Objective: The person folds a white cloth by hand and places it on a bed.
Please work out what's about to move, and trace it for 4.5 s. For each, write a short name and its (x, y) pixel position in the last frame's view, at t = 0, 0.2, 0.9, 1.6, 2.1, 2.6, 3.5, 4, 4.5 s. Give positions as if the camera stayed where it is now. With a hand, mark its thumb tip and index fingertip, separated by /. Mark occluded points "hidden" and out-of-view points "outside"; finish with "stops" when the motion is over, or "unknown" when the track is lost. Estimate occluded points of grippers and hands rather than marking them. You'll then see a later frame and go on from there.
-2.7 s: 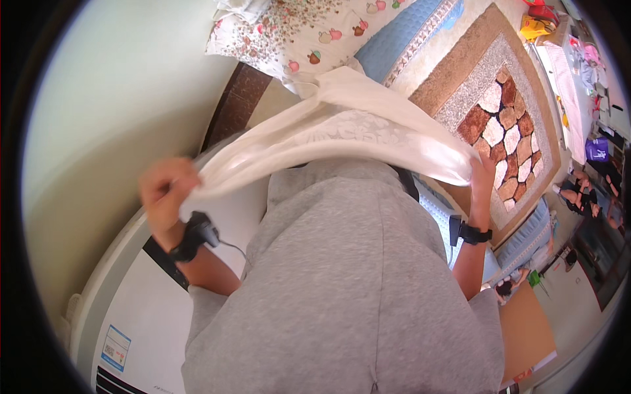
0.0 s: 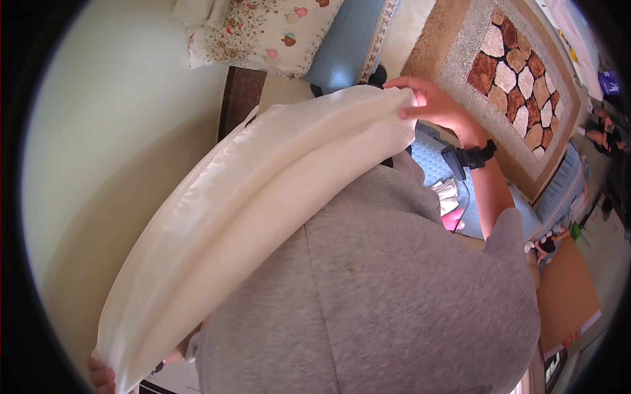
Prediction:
white cloth: (242, 212) (230, 209) (310, 72) (257, 88) (146, 77) outside (244, 42) (255, 46) (350, 40)
right hand: (401, 113)/(388, 90) (398, 108)/(386, 92) (574, 71)/(561, 57) (584, 129)/(589, 131) unknown

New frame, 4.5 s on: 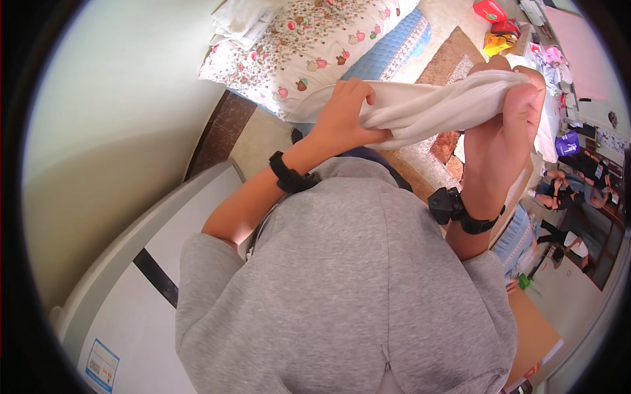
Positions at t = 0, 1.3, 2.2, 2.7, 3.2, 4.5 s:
white cloth: (419, 110) (336, 101) outside outside outside hidden
left hand: (378, 120)/(370, 103) (162, 102)/(150, 117) unknown
right hand: (526, 89)/(509, 77) (438, 121)/(454, 118) unknown

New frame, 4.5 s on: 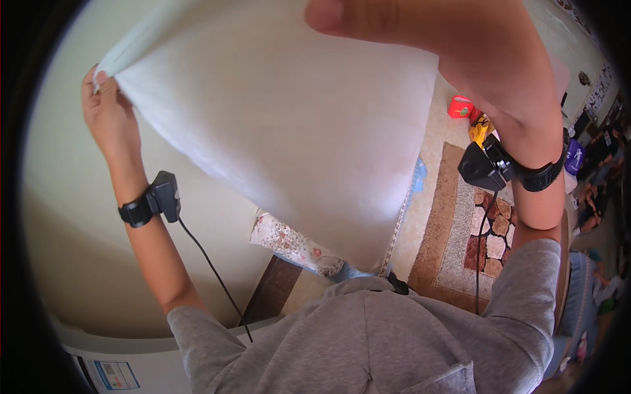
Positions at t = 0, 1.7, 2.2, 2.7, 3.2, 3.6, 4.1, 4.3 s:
white cloth: (296, 123) (315, 176) (277, 176) (344, 280) (351, 293) (376, 309) (391, 262) (367, 278)
left hand: (100, 78)/(104, 67) (199, 99)/(198, 94) (104, 175)/(110, 152) (207, 335)/(216, 326) (229, 328)/(242, 337) (420, 271)/(438, 268) (372, 255)/(389, 258) (359, 263)/(374, 265)
right hand: outside (380, 108)/(381, 111) (369, 102)/(366, 117) (479, 283)/(468, 285) (469, 304)/(467, 317) (475, 330)/(455, 339) (431, 194)/(415, 204) (415, 238)/(406, 253)

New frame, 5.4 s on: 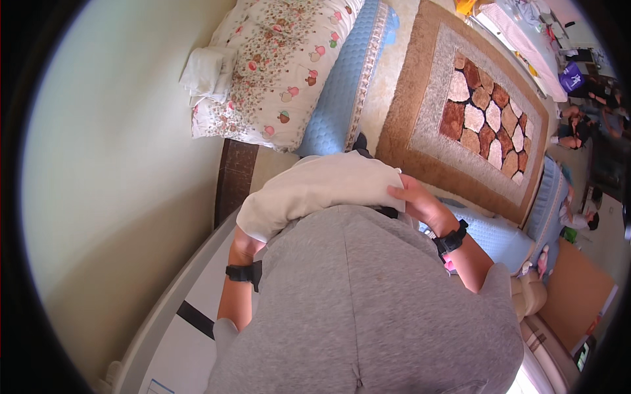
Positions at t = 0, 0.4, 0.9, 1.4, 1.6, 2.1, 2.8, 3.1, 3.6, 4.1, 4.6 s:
white cloth: (323, 184) (323, 182) (321, 184) (321, 185) (323, 180) (325, 168) (344, 182) (343, 179) (341, 176) (265, 91) (330, 279)
left hand: (251, 205)/(266, 195) (239, 212)/(264, 201) (282, 211)/(285, 199) (289, 218)/(291, 206) (277, 203)/(280, 195) (281, 210)/(280, 188) (283, 221)/(286, 201) (291, 231)/(283, 201) (266, 209)/(263, 196) (95, 145)/(89, 130) (188, 351)/(200, 341)
right hand: (391, 185)/(374, 175) (392, 201)/(379, 182) (398, 193)/(395, 181) (405, 193)/(401, 183) (405, 178)/(399, 173) (422, 163)/(409, 154) unknown

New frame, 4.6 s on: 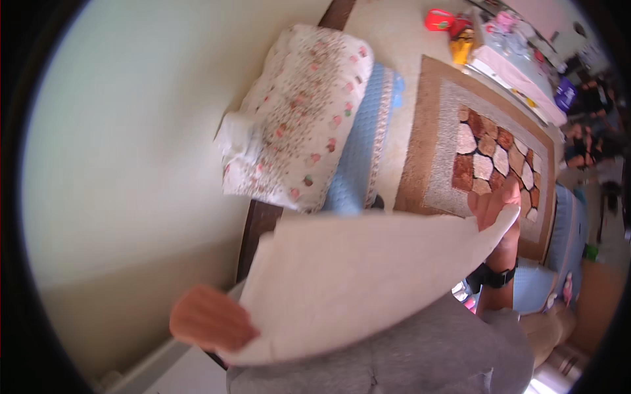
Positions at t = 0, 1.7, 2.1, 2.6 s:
white cloth: (355, 276) (374, 173) (388, 173) (384, 198)
left hand: (225, 348)/(237, 342) (364, 255)/(375, 223) (354, 250)/(362, 214) (359, 246)/(366, 205)
right hand: (500, 221)/(503, 197) (366, 224)/(392, 167) (364, 198)/(369, 188) (393, 179)/(405, 164)

